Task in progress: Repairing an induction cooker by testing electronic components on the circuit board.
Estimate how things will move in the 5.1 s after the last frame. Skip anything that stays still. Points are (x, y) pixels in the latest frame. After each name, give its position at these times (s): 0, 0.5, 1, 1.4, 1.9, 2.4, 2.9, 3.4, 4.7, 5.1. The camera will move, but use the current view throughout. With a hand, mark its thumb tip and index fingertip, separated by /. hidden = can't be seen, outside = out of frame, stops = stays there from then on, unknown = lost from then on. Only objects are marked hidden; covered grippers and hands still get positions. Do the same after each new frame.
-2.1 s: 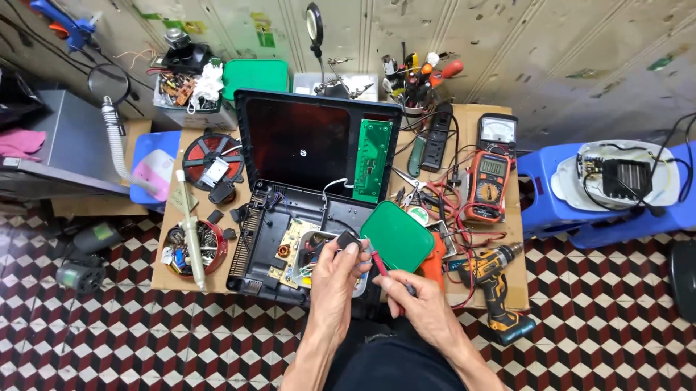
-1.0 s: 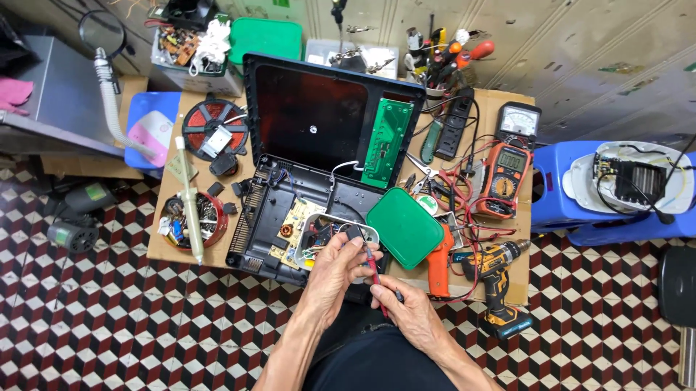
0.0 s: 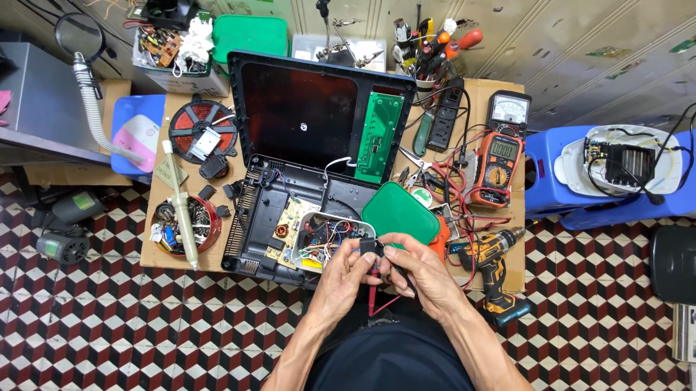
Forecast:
small black box capacitor: (369, 247) (371, 250) (373, 251) (375, 251) (401, 253) stops
red multimeter probe: (372, 291) (372, 294) (372, 295) (372, 296) (394, 297) (393, 299) stops
black multimeter probe: (405, 276) (404, 278) (404, 277) (402, 275) (424, 278) stops
left hand: (371, 255)/(375, 247) (373, 258)/(378, 250) (375, 259)/(379, 250) (377, 261)/(380, 252) (402, 263)/(407, 256) (404, 265)/(408, 258) (401, 263)/(405, 257) stops
right hand: (389, 250)/(379, 243) (388, 252)/(378, 245) (391, 252)/(384, 246) (393, 254)/(387, 250) (421, 257)/(416, 254) stops

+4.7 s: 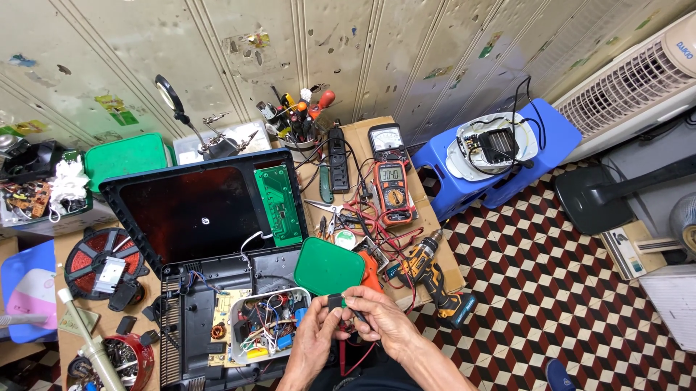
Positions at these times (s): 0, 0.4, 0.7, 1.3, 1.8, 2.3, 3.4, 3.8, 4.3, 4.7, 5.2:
small black box capacitor: (335, 301) (335, 301) (334, 301) (336, 301) (335, 300) (334, 300) (334, 300) (334, 299) (335, 300) (334, 296) (294, 295)
red multimeter probe: (343, 349) (343, 349) (342, 349) (344, 349) (343, 348) (344, 348) (344, 348) (344, 349) (345, 349) (346, 345) (356, 322)
left hand: (338, 310)/(341, 303) (338, 310)/(342, 303) (338, 310)/(342, 303) (339, 310)/(341, 301) (339, 309)/(342, 300) (338, 309)/(342, 301) (338, 309)/(343, 301) (339, 308)/(343, 300) (339, 308)/(343, 300) (336, 305)/(340, 296) (299, 300)/(294, 288)
right hand: (350, 299)/(346, 298) (350, 300)/(347, 298) (350, 299)/(346, 298) (351, 299)/(348, 298) (351, 298)/(347, 298) (350, 298)/(347, 297) (350, 298)/(346, 297) (350, 297)/(347, 297) (351, 297)/(347, 297) (353, 293)/(351, 296) (337, 304)/(333, 306)

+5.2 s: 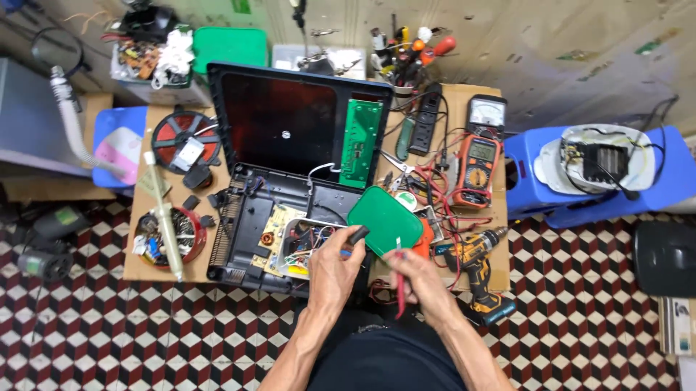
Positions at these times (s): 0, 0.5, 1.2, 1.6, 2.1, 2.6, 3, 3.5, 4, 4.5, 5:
small black box capacitor: (358, 235) (339, 222) (296, 228) (282, 227) (262, 199) (253, 161) (286, 176) hidden hidden hidden hidden
red multimeter probe: (400, 282) (337, 195) (337, 195) (337, 195) (337, 195) (337, 195) (337, 195) hidden hidden hidden hidden
helping-hands magnifier with black base: (303, 33) (303, 33) (303, 33) (276, 18) outside (403, 67) (365, 213) (348, 232) stops
left hand: (362, 241)/(360, 228) (344, 229)/(340, 215) (304, 233)/(295, 223) (285, 224)/(276, 221) (267, 204)/(260, 195) (259, 170)/(250, 157) (293, 186)/(281, 171) (325, 199)/(310, 178) (328, 200)/(305, 170) (326, 200)/(301, 171) (330, 205)/(302, 175)
right hand: (393, 259)/(385, 259) (373, 221)/(379, 204) (345, 161)/(338, 172) (288, 24)/(296, 14) outside/(302, 5) (433, 29)/(388, 50) (372, 199)/(351, 210) (354, 224)/(327, 218) (356, 227)/(330, 222) stops

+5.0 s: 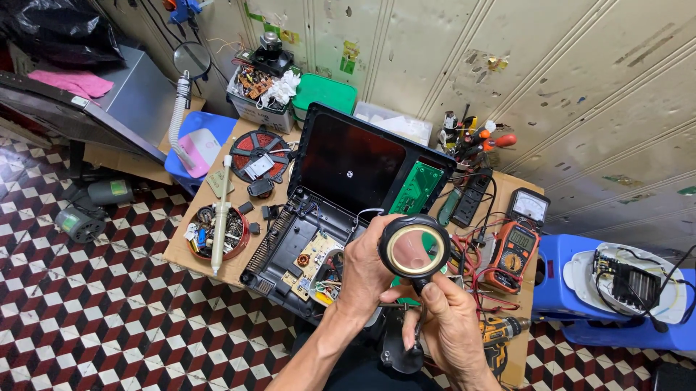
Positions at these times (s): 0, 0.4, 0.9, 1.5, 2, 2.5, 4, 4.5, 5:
helping-hands magnifier with black base: (418, 288) (416, 289) (416, 290) (415, 290) (414, 290) (414, 284) (437, 81) (430, 126) (413, 139)
white plastic tub of electronic parts: (329, 280) (329, 280) (329, 280) (329, 280) (329, 280) (329, 280) (329, 280) (329, 280) (362, 221)
left hand: (418, 254)/(404, 221) (414, 252)/(404, 220) (409, 249)/(403, 218) (412, 253)/(404, 220) (412, 255)/(403, 220) (397, 253)/(393, 233) (265, 215)/(259, 208) (260, 224)/(255, 219) (329, 266)/(330, 260)
right hand: (431, 283)/(404, 270) (427, 283)/(402, 268) (427, 284)/(402, 268) (426, 285)/(400, 273) (425, 285)/(400, 273) (431, 280)/(406, 271) (417, 54)/(417, 57) (424, 111)/(434, 99) (393, 304)/(392, 303)

